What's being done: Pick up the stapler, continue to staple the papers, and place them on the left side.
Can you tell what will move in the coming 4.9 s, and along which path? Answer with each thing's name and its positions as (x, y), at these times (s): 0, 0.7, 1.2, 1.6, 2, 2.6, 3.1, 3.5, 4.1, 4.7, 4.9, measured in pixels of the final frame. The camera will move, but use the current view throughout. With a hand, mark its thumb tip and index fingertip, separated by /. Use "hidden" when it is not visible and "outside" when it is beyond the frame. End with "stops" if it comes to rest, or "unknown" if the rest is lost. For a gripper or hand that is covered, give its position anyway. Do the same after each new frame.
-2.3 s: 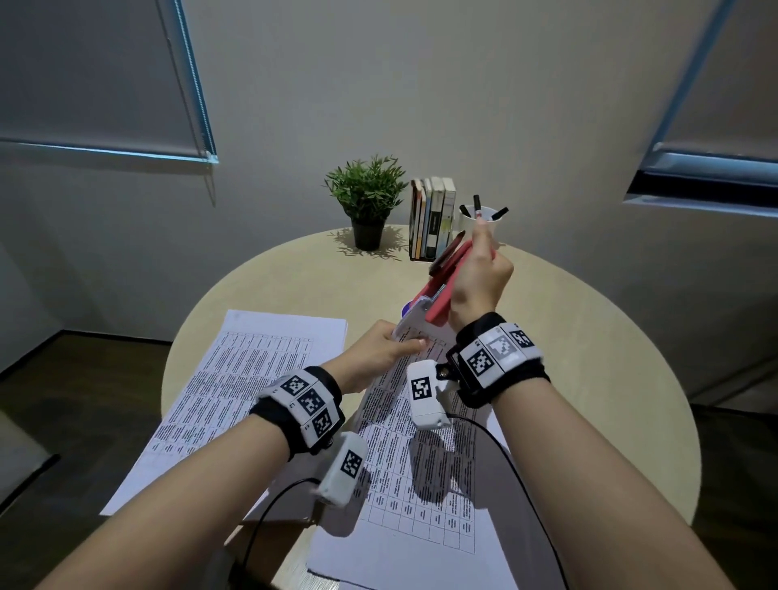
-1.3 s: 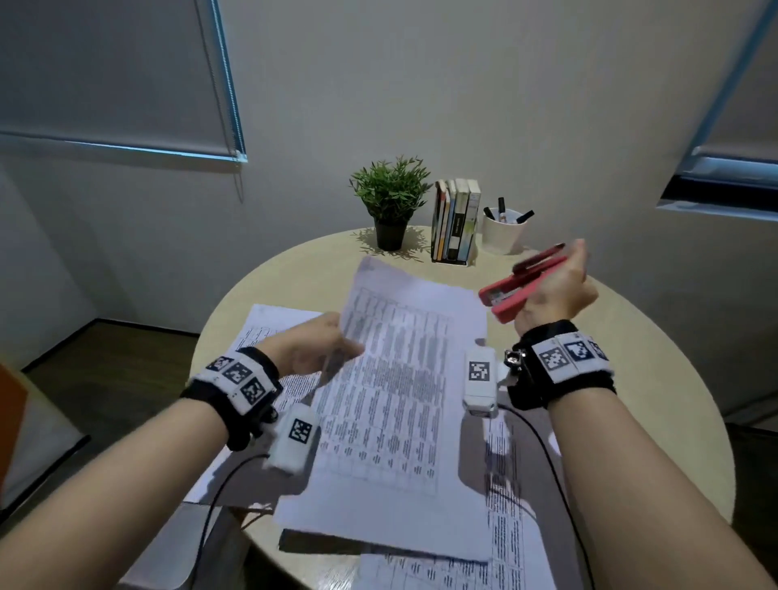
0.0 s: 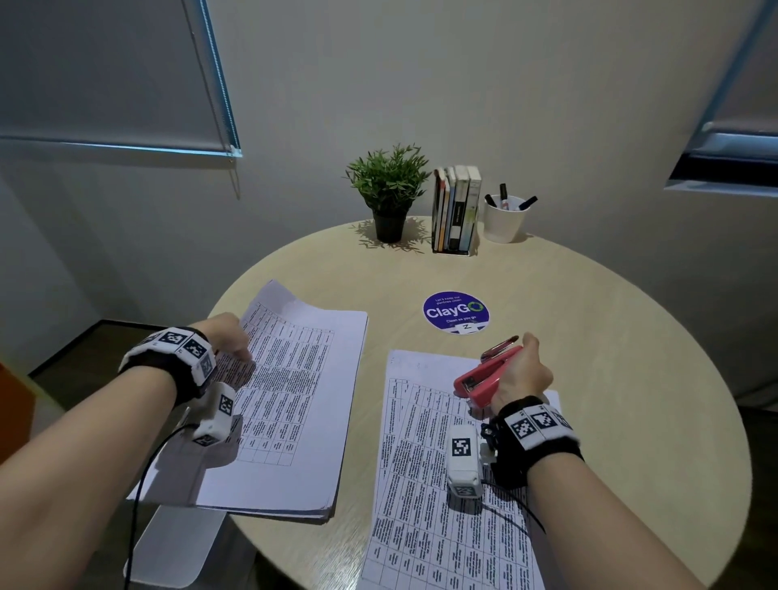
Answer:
red stapler: (487, 372) (487, 375) (488, 375) (488, 375) (488, 375) (488, 377) (523, 367) (539, 372) (532, 362) (548, 296) (565, 282)
set of printed sheets: (452, 474) (452, 474) (452, 474) (452, 478) (452, 476) (453, 476) (452, 472) (455, 471) (464, 424) (480, 278) (485, 276)
left hand: (247, 358)/(231, 346) (398, 366)/(396, 315) (410, 373)/(412, 344) (398, 362)/(391, 364) (405, 363)/(405, 329) (421, 372)/(415, 372) (399, 365)/(391, 349) (399, 374)/(403, 366) (428, 330)/(430, 335) (443, 231)/(447, 212) (444, 221)/(448, 210)
right hand: (526, 330)/(495, 355) (522, 332)/(499, 358) (524, 336)/(501, 362) (524, 334)/(499, 359) (525, 334)/(500, 358) (525, 333)/(500, 357) (558, 329)/(540, 348) (577, 333)/(557, 351) (538, 302)/(533, 326) (585, 216)/(576, 260) (609, 202)/(596, 249)

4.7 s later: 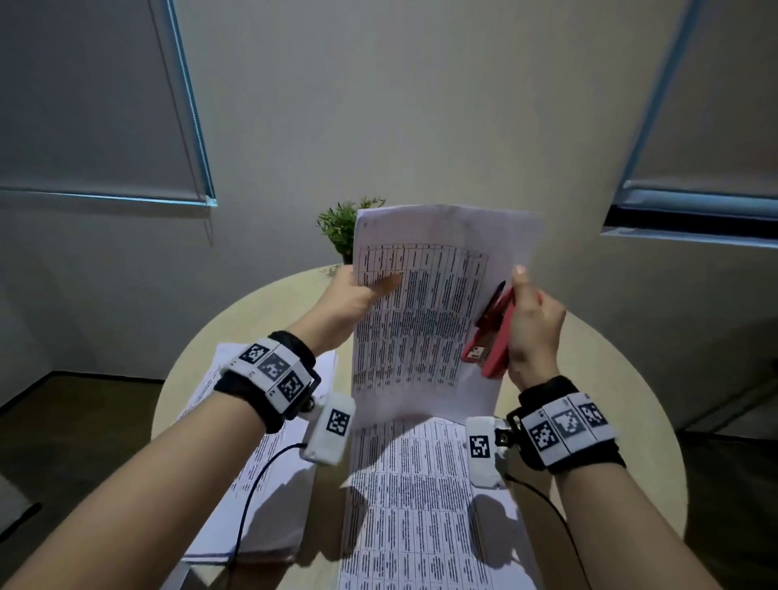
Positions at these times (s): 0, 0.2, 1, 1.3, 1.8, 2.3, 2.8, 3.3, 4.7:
red stapler: (491, 331) (504, 318) (488, 289) (454, 304) (444, 303) (487, 314) (453, 408) (453, 416) (448, 419)
set of printed sheets: (432, 316) (435, 314) (422, 457) (416, 467) (418, 479) (389, 458) (260, 408) (233, 379) (241, 437)
left hand: (400, 276)/(403, 259) (400, 267)/(404, 257) (416, 380)/(421, 389) (418, 386)/(416, 389) (427, 396)/(434, 403) (373, 393)/(375, 394) (234, 358)/(239, 360) (197, 351)/(211, 351) (341, 397)/(339, 348)
right hand: (516, 262)/(511, 299) (532, 251)/(526, 289) (532, 231)/(505, 253) (483, 249)/(464, 278) (476, 250)/(459, 279) (531, 281)/(505, 292) (453, 381)/(450, 393) (451, 389)/(453, 397) (447, 398)/(449, 406)

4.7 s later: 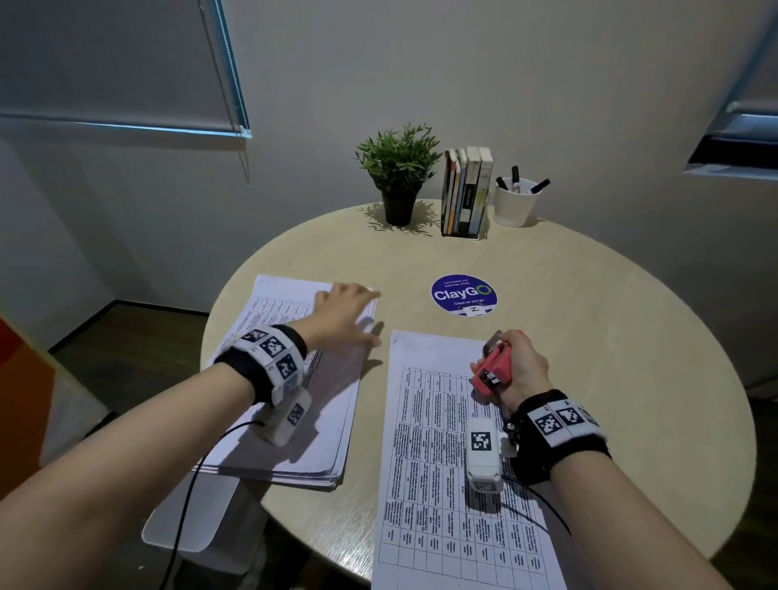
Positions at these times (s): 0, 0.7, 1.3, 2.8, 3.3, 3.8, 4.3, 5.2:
red stapler: (492, 367) (493, 364) (490, 361) (601, 226) (557, 233) (523, 227) (550, 220) (462, 351)
set of printed sheets: (459, 460) (457, 458) (453, 454) (459, 310) (472, 399) (473, 422) (451, 403) (290, 373)
left hand: (380, 338)/(379, 289) (400, 344)/(397, 346) (402, 359)/(395, 337) (429, 235)/(437, 236) (479, 316)/(476, 321) (492, 328)/(493, 338) (451, 311)/(454, 317) (267, 316)/(258, 310)
right hand: (493, 346)/(494, 354) (495, 341)/(496, 350) (492, 340)/(492, 349) (645, 166)/(625, 186) (590, 173)/(563, 199) (567, 160)/(537, 190) (604, 159)/(569, 183) (469, 312)/(465, 323)

